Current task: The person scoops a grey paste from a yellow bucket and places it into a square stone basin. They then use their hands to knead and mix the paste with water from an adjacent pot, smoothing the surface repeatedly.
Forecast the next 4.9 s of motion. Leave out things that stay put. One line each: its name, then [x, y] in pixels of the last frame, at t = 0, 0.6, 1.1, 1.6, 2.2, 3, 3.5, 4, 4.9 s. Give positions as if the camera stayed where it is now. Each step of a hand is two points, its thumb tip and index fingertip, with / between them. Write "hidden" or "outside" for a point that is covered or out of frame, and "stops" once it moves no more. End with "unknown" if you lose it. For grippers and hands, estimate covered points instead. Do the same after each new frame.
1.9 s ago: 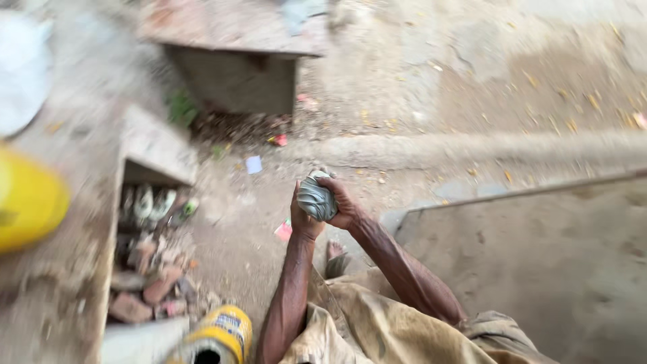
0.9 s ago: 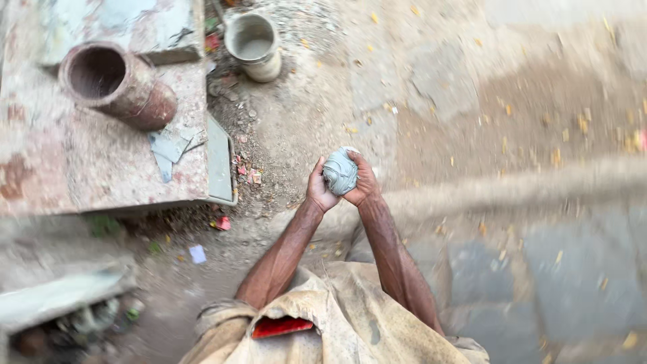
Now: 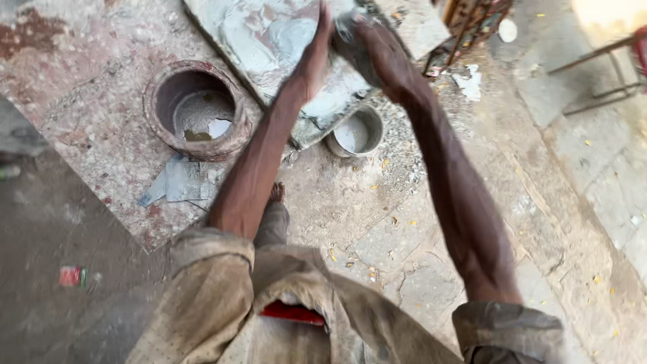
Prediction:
lump of grey paste: [350, 38] [313, 59] [309, 52] stops
left hand: [326, 3]/[356, 5] outside [315, 6]/[299, 2] outside outside outside [318, 41]/[294, 25] [335, 14]/outside outside
right hand: [362, 28]/[344, 45] [340, 28]/[335, 34] [329, 31]/[328, 23] [337, 21]/[326, 0] [333, 23]/[328, 4] [333, 22]/[321, 1] [323, 28]/[319, 18] [324, 23]/[323, 21] [317, 65]/[315, 60]

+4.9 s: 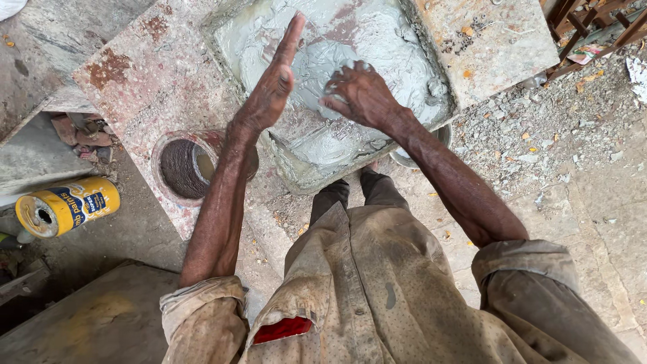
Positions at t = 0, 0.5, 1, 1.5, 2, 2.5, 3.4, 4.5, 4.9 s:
lump of grey paste: [321, 73] [321, 73] [321, 73] [321, 73] [321, 73] [321, 73] [321, 73] [324, 60] [339, 54]
left hand: [280, 79]/[294, 21] [314, 78]/[318, 36] [326, 100]/[320, 79] [322, 144]/[322, 130] [319, 146]/[318, 129] [317, 147]/[314, 131] [315, 148]/[307, 132] [322, 152]/[313, 133] [321, 148]/[306, 126]
right hand: [326, 102]/[330, 91] [337, 61]/[332, 68] [371, 95]/[388, 76] [438, 78]/[439, 87] [421, 92]/[429, 93] [436, 68]/[476, 84] [428, 86]/[467, 70] [344, 52]/[334, 55] [336, 19]/[345, 18]

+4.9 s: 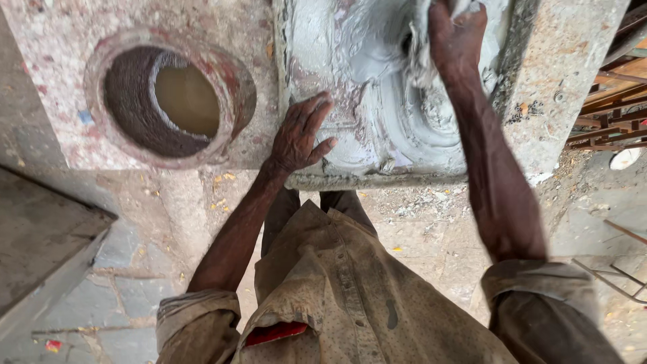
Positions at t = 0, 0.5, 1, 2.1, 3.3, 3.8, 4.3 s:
lump of grey paste: [414, 45] [429, 122] [391, 116] [362, 106] [377, 76] [397, 35] [358, 34]
left hand: [334, 138]/[328, 102] [343, 141]/[338, 102] [345, 148]/[335, 104] [337, 139]/[325, 87] [318, 150]/[314, 101] [344, 166]/[335, 133] [350, 169]/[342, 133]
right hand: outside/[432, 3] [425, 175]/[413, 131] [371, 155]/[363, 143] [347, 151]/[334, 133] [329, 131]/[316, 114] [383, 54]/[395, 16] [342, 36]/[337, 19]

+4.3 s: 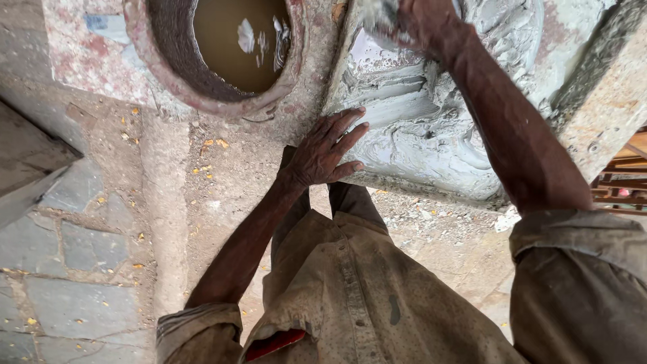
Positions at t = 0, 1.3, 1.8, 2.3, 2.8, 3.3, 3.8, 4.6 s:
lump of grey paste: [404, 25] [445, 81] [444, 24] [454, 62] [425, 46] [414, 59] [422, 65] [464, 18]
left hand: [364, 166]/[365, 125] [356, 154]/[356, 119] [356, 155]/[355, 121] [349, 150]/[348, 113] [339, 154]/[337, 119] [328, 149]/[327, 114] [341, 140]/[345, 108] [350, 140]/[355, 105]
right hand: [384, 24]/[382, 4] [423, 109]/[422, 85] [466, 17]/[491, 7] [451, 99]/[440, 93] [482, 25]/outside [450, 79]/[479, 79] [434, 134]/[438, 137] [477, 33]/[489, 10]

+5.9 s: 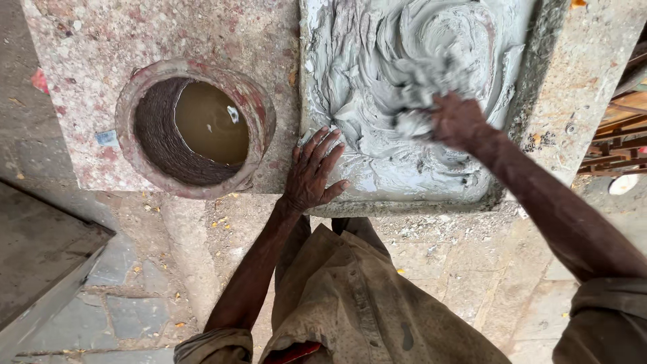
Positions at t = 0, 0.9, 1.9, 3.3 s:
lump of grey paste: [425, 81] [387, 71] [394, 91] [401, 98]
left hand: [348, 181]/[341, 146] [349, 176]/[341, 137] [352, 155]/[342, 115] [346, 157]/[338, 121]
right hand: [413, 143]/[410, 103] [344, 119]/[331, 96] [347, 92]/[332, 71] [454, 82]/[468, 69]

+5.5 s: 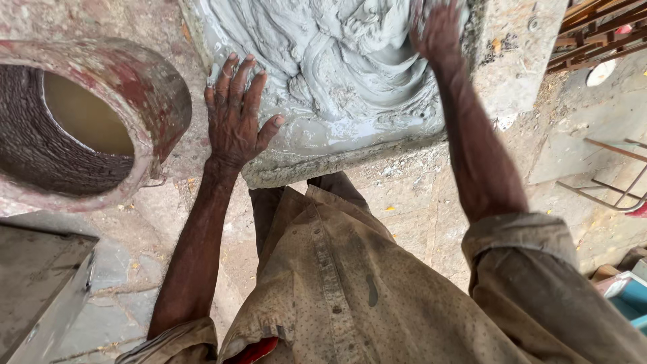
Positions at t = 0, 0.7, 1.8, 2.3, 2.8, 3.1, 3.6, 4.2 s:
lump of grey paste: hidden [353, 53] outside outside outside outside outside outside
left hand: [281, 116]/[262, 74] [281, 109]/[264, 68] [281, 109]/[266, 69] [286, 102]/[269, 63] [289, 107]/[268, 65] [285, 109]/[263, 64] [289, 107]/[265, 61] [274, 105]/[248, 54]

